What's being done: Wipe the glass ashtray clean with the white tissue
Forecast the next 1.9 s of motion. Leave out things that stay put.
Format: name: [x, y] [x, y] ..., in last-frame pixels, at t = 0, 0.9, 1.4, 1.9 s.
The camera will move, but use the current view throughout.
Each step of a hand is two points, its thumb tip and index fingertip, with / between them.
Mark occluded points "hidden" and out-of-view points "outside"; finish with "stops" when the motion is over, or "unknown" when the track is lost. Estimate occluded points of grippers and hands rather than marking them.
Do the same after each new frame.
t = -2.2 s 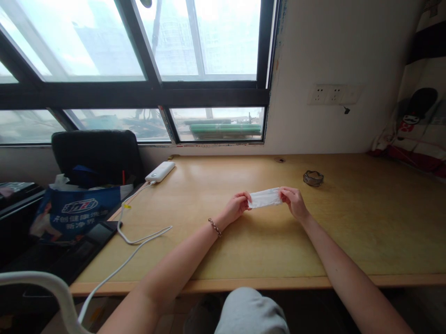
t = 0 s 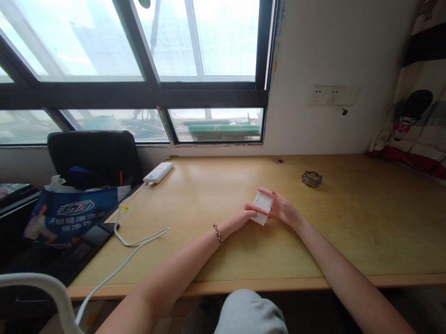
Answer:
white tissue: [262, 207] [268, 197] [277, 199] [321, 214]
right hand: [273, 191]/[260, 191] [279, 193]/[276, 185] [268, 207]/[266, 197] [307, 225]/[305, 214]

